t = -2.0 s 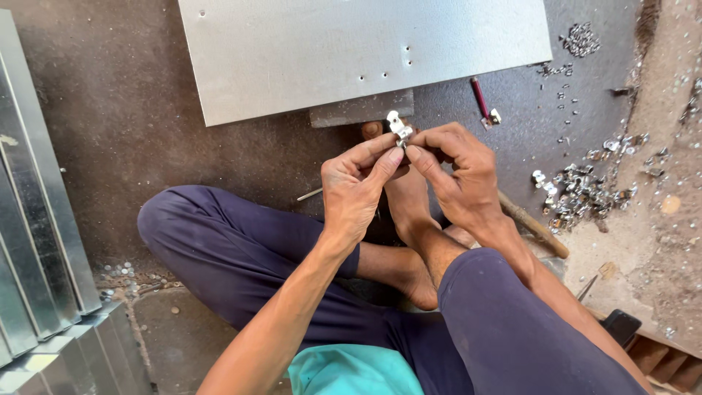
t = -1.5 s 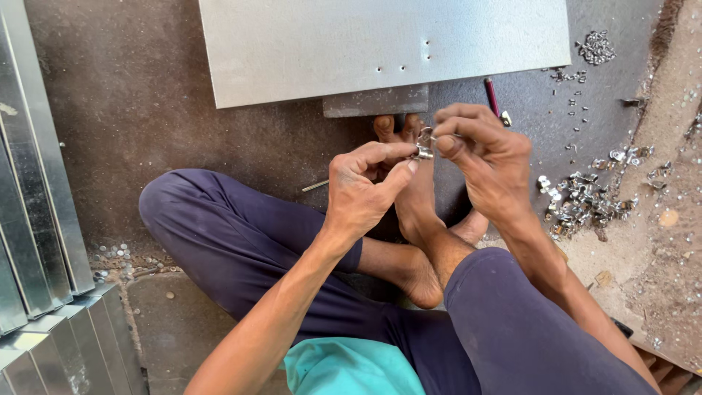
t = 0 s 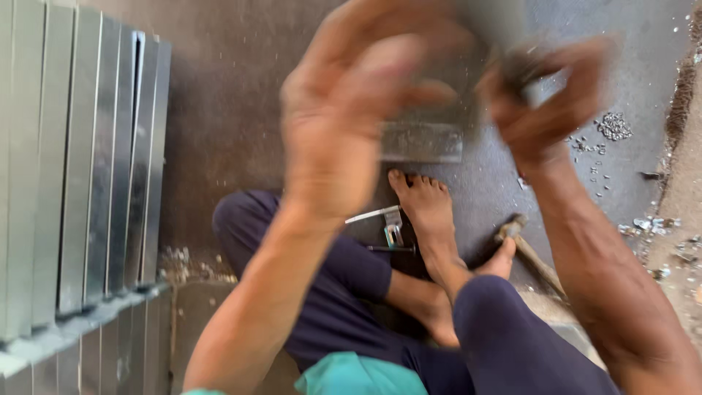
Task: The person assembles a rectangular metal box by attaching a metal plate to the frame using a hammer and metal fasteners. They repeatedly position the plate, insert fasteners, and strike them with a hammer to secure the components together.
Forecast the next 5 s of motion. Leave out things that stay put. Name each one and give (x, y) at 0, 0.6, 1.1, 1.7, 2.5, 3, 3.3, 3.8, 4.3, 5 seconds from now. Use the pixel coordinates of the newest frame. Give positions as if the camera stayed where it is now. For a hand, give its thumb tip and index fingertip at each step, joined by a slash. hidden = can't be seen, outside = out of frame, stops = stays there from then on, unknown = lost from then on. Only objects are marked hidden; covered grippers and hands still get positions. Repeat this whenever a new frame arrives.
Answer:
shallow rectangular sheet-metal panel: (496, 27) (391, 51) outside (363, 55) (346, 65) (368, 69) (371, 74) (379, 59) (383, 53) (411, 65)
wooden-handled hammer: (533, 258) (533, 258) (533, 258) (533, 258) (524, 237) (461, 154) (581, 185) (514, 109) (513, 47) (650, 231)
grey steel anvil block: (421, 143) (412, 127) (406, 117) (412, 118) (419, 120) stops
left hand: (390, 110)/(397, 82) (407, 116)/(408, 125) (366, 35)/(377, 44) (385, 138)/(384, 141) (377, 135)/(365, 121) (384, 137)/(379, 126) (385, 136)/(372, 120) (377, 134)/(377, 124) (403, 133)/(401, 126) (395, 129)/(387, 117)
right hand: (495, 63)/(519, 60) (461, 112)/(430, 114) (395, 141)/(432, 87) (482, 111)/(482, 110) (537, 274)/(543, 262) (474, 205)/(475, 210) (419, 199)/(415, 183) (494, 167)/(505, 184) (478, 118)/(503, 121) (492, 193)/(493, 207)

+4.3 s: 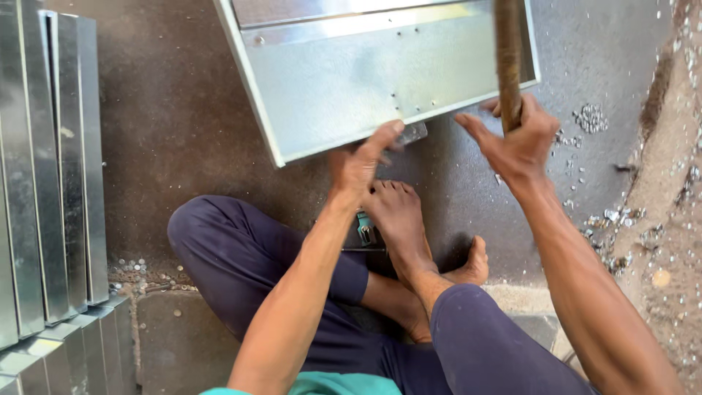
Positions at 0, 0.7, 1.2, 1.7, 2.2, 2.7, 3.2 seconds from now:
shallow rectangular sheet-metal panel: (378, 53) (407, 67) (409, 62) (386, 18) stops
wooden-handled hammer: (508, 55) (630, 237) (480, 160) (506, 214) (506, 214) (506, 214) hidden
small shiny metal latch staple: (513, 169) (513, 169) (513, 169) (510, 161) (507, 154) (498, 142) (493, 135)
left hand: (396, 135)/(394, 128) (388, 130)/(380, 118) (386, 132)/(376, 120) (523, 170)/(525, 170) (487, 163)/(487, 144) (482, 150)/(480, 145) (472, 144)/(474, 140)
right hand: (470, 123)/(494, 127) (481, 197)/(481, 211) (484, 209)/(487, 219) (558, 200)/(557, 201) (588, 145)/(596, 139) (541, 143)/(542, 144) (487, 156)/(492, 145)

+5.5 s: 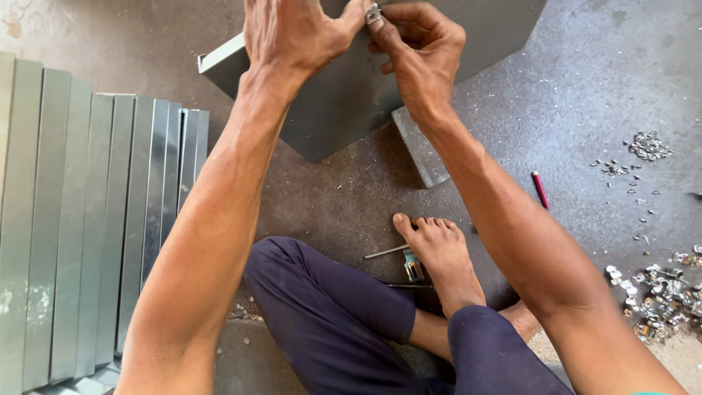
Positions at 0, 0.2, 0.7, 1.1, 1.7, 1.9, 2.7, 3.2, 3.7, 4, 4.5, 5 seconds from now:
shallow rectangular sheet-metal panel: hidden (364, 60) (377, 26) (373, 13) (445, 91) (425, 125) (436, 128) (441, 118) (471, 69) (424, 112) (411, 134) (430, 136)
wooden-handled hammer: (539, 272) (539, 272) (539, 272) (539, 272) (539, 272) (539, 272) (539, 272) (539, 272) (539, 272) (539, 272) (539, 272) (541, 295)
grey steel anvil block: (422, 148) (422, 148) (422, 148) (422, 148) (422, 148) hidden hidden hidden (423, 171) hidden hidden hidden
right hand: (377, 19)/(382, 16) (373, 21)/(376, 12) (378, 30)/(379, 20) (379, 23)/(390, 9) (445, 112)/(420, 111) (430, 161)/(427, 162) (438, 214)/(441, 210) (448, 190)/(453, 178) (423, 189)/(430, 153) (459, 187)/(484, 164) (489, 202)/(495, 201) (546, 343)/(558, 334)

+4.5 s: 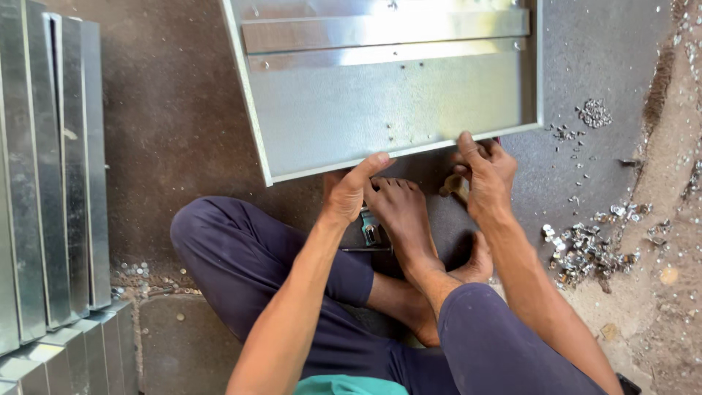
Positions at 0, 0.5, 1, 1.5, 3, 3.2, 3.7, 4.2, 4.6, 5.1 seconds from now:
shallow rectangular sheet-metal panel: (389, 68) (411, 71) (419, 74) (423, 73) (433, 48) (416, 57) (443, 57) (431, 62) (465, 71) (422, 59)
wooden-handled hammer: (458, 189) (492, 233) (446, 166) (618, 277) (452, 185) (452, 185) (452, 185) (476, 205) (491, 203) (471, 190)
left hand: (380, 162)/(371, 140) (373, 158)/(370, 140) (378, 154)/(377, 139) (378, 152)/(374, 134) (375, 112)/(382, 121) (371, 143)/(382, 148) (327, 67)/(298, 75) (330, 107)/(296, 88) (358, 98)/(319, 72) (325, 104)/(287, 82)
right hand: (468, 141)/(469, 141) (508, 269)/(516, 261) (466, 216)/(462, 220) (487, 234)/(488, 236) (433, 148)/(444, 115) (447, 149)/(445, 131) (463, 152)/(445, 136) (495, 236)/(513, 222) (506, 233)/(518, 220) (476, 162)/(480, 150)

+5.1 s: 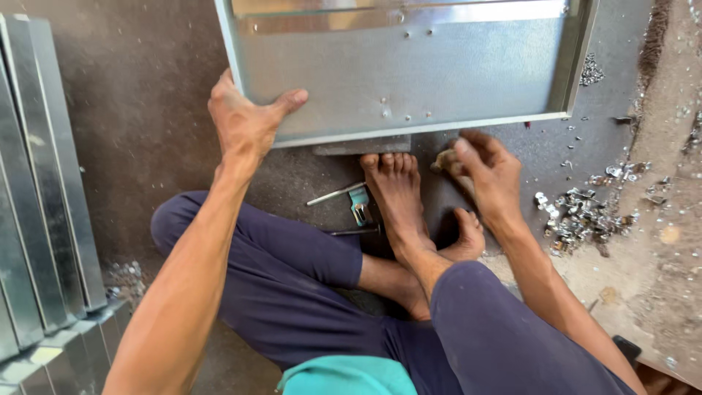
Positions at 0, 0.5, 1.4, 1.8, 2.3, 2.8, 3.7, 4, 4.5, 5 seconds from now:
shallow rectangular sheet-metal panel: (406, 49) (418, 61) (421, 65) (419, 59) (409, 41) (425, 55) (409, 85) (414, 61) (412, 77) (412, 77)
wooden-handled hammer: (461, 182) (483, 208) (464, 134) (637, 218) (496, 200) (501, 204) (512, 215) stops
sliding latch bolt with hasp: (355, 197) (355, 197) (355, 197) (355, 197) (355, 197) (355, 197) (355, 197) (355, 197) (389, 181) (322, 98)
left hand: (309, 97)/(270, 75) (317, 97)/(281, 74) (320, 95)/(284, 76) (316, 96)/(281, 78) (356, 143)/(341, 97) outside (353, 207)/(345, 178) (353, 165)/(352, 160) (393, 183)/(399, 174) (338, 66)/(336, 63)
right hand: (464, 153)/(469, 142) (500, 242)/(504, 238) (475, 197)/(486, 213) (440, 199)/(454, 205) (509, 238)/(521, 240) (463, 212)/(442, 172) (551, 110)/(569, 91) (560, 114)/(561, 106) (549, 121)/(551, 121) (545, 100)/(541, 93)

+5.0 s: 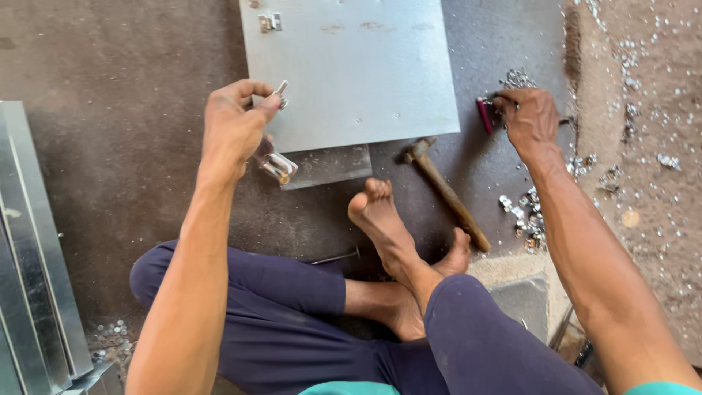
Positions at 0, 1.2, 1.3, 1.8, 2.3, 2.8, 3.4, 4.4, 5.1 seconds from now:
shallow rectangular sheet-metal panel: (349, 55) (349, 55) (349, 55) (349, 55) (349, 55) (349, 55) (349, 55) (349, 55) (448, 118)
sliding latch bolt with hasp: (267, 137) (321, 181) (362, 152) (332, 115) (326, 103) (328, 100) (328, 99) (326, 103) hidden
left hand: (278, 102)/(277, 98) (337, 181)/(337, 165) (384, 158)/(386, 143) (401, 101)/(403, 96) (343, 97)/(336, 88) (342, 91)/(336, 83) (344, 92)/(338, 80) (336, 94)/(338, 83) (429, 210)/(377, 60)
right hand: (507, 97)/(502, 90) (525, 99)/(527, 90) (516, 99)/(516, 94) (539, 86)/(541, 82) (369, 61)/(368, 59) (346, 69)/(346, 68) (347, 58)/(347, 47) (346, 95)/(356, 71) (449, 99)/(446, 77)

